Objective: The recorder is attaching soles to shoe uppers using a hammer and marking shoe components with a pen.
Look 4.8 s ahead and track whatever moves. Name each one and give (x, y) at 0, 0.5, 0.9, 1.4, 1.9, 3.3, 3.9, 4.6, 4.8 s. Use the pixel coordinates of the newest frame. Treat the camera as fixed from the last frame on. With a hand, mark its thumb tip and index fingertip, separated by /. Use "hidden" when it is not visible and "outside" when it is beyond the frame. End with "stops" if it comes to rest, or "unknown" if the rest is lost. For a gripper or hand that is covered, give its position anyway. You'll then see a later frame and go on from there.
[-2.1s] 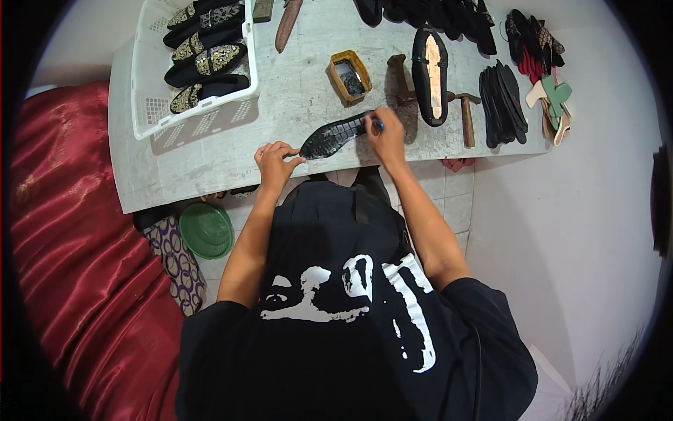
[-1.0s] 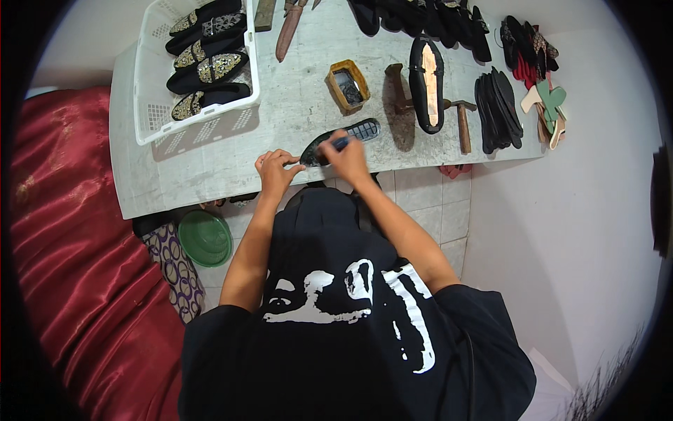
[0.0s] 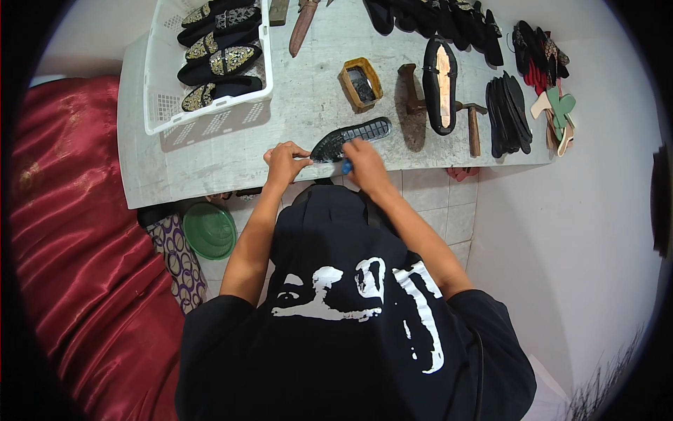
blue-handled glue brush: (346, 165) (365, 159) (385, 140) (364, 144) (331, 149) (315, 165) (380, 90) (383, 83) (383, 82)
right hand: (350, 165)/(350, 153) (367, 164)/(364, 148) (374, 139)/(381, 136) (349, 144)/(357, 144) (327, 148)/(330, 142) (336, 172)/(332, 163) (364, 99)/(368, 96) (376, 95)/(385, 83) (374, 120)/(382, 105)

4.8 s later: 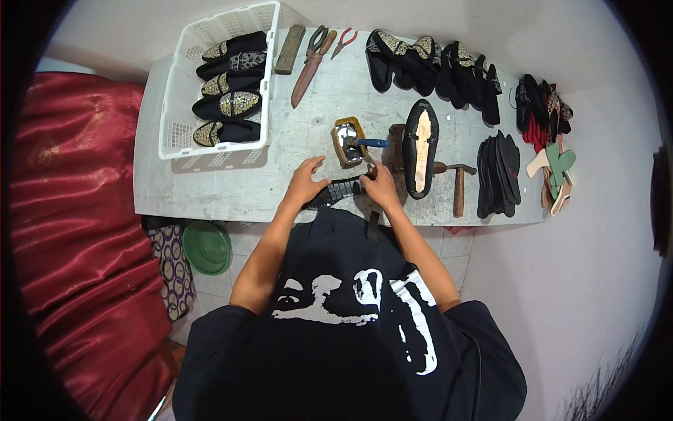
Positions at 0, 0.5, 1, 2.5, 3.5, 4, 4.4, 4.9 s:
black rubber sole: (339, 189) (339, 188) (343, 202) (459, 171) (421, 152) (415, 146) (416, 148) (410, 160)
left hand: (328, 182)/(323, 157) (303, 200)/(297, 187) (316, 199)/(313, 194) (376, 117)/(383, 98) (418, 95)/(417, 93) (411, 97)/(409, 96) (414, 101)/(410, 98) (416, 117)/(414, 112)
right hand: (363, 175)/(373, 160) (372, 186)/(372, 171) (370, 205)/(363, 185) (482, 209)/(500, 204) (414, 201)/(416, 203) (411, 196)/(411, 200) (412, 200)/(420, 195) (403, 209)/(412, 191)

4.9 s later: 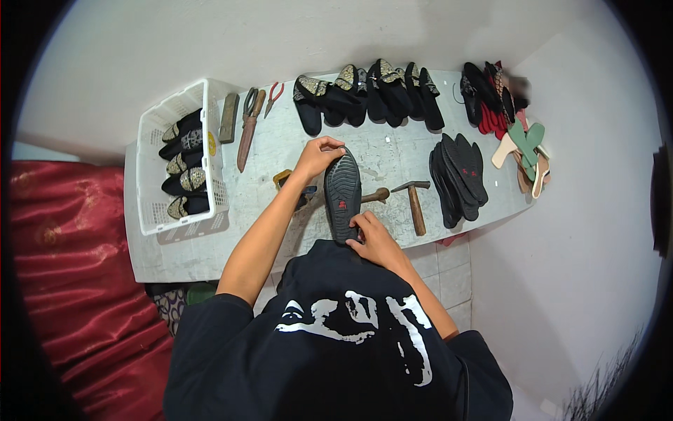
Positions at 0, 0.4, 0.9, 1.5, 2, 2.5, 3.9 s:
wooden-handled hammer: (415, 205) (415, 205) (411, 205) (389, 182) (368, 170) (368, 183) (376, 178)
left hand: (344, 151)/(344, 146) (338, 156)/(340, 149) (347, 162)/(331, 142) (363, 187)/(337, 147) stops
right hand: (350, 243)/(354, 224) (388, 225)/(393, 210) (408, 222)/(409, 218) (372, 205)/(378, 204) (361, 194)/(365, 197) (362, 206)/(366, 210) (363, 202)/(367, 205)

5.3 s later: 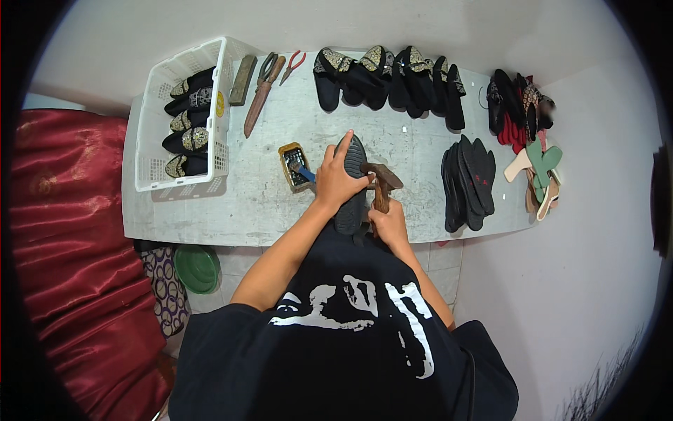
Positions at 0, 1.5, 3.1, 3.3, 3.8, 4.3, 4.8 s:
wooden-handled hammer: (382, 192) (379, 203) (363, 185) (364, 178) (366, 163) (361, 158) (359, 169)
black shoe upper with tan insole: hidden hidden hidden hidden (356, 175) (353, 173) (335, 177)
left hand: (370, 178)/(349, 129) (360, 197)/(354, 133) (357, 196)/(353, 136) (358, 196)/(352, 134) (358, 196)/(345, 133) (358, 194)/(342, 131) (352, 193)/(347, 133)
right hand: (370, 213)/(374, 214) (366, 220)/(369, 217) (360, 202)/(361, 193) (359, 195)/(361, 188) (361, 179)/(363, 185) (359, 165)/(361, 176) (353, 181)/(359, 189)

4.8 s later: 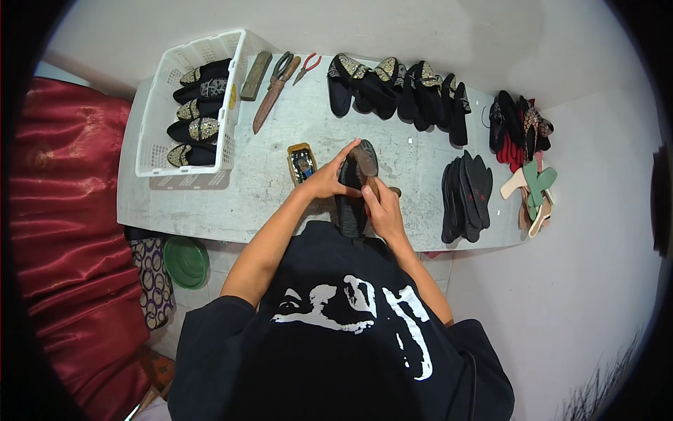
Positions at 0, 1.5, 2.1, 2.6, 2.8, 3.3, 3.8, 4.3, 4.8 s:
wooden-handled hammer: (369, 175) (363, 197) (366, 175) (376, 161) (367, 179) (370, 197) (380, 160) (392, 189) (392, 191)
black shoe upper with tan insole: (344, 181) (343, 180) (344, 180) (365, 185) (345, 181) (342, 182) (365, 186) stops
left hand: (359, 197)/(359, 139) (358, 196)/(361, 139) (359, 199)/(360, 139) (359, 200)/(359, 141) (360, 198)/(360, 139) (359, 200)/(359, 140) (359, 198)/(359, 139) (358, 197)/(358, 138) (373, 160)/(357, 129)
right hand: (363, 185)/(367, 194) (362, 208)/(369, 216) (366, 186)/(369, 197) (373, 172)/(373, 186) (367, 185)/(368, 200) (368, 208)/(371, 223) (379, 172)/(377, 190) (395, 198)/(386, 214) (392, 202)/(385, 219)

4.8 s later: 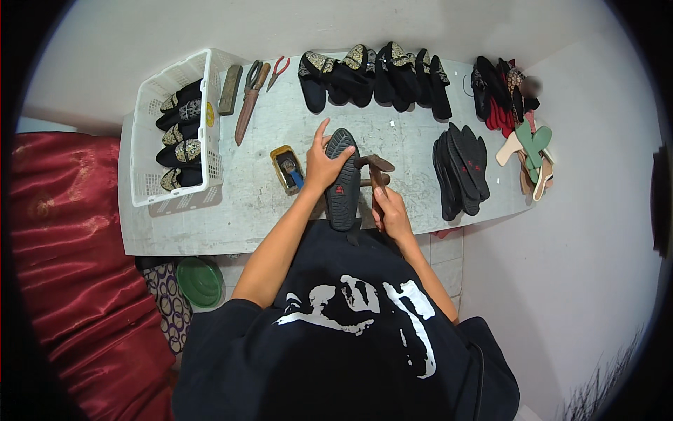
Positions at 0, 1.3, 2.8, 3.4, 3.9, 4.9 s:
black rubber sole: (341, 180) (341, 148) (339, 147) (347, 145) (351, 149) (351, 158)
wooden-handled hammer: (376, 177) (368, 186) (361, 201) (354, 199) (354, 177) (362, 181)
black shoe upper with tan insole: (355, 180) (355, 150) (354, 148) (332, 153) (336, 160) (344, 204)
left hand: (354, 150)/(333, 122) (353, 132)/(332, 127) (349, 125)/(332, 124) (355, 120)/(344, 107) (360, 131)/(347, 118) (363, 183)/(334, 135)
right hand: (378, 188)/(376, 206) (368, 200)/(371, 212) (363, 212)/(371, 220) (354, 208)/(365, 216) (355, 189)/(363, 202) (361, 194)/(366, 205)

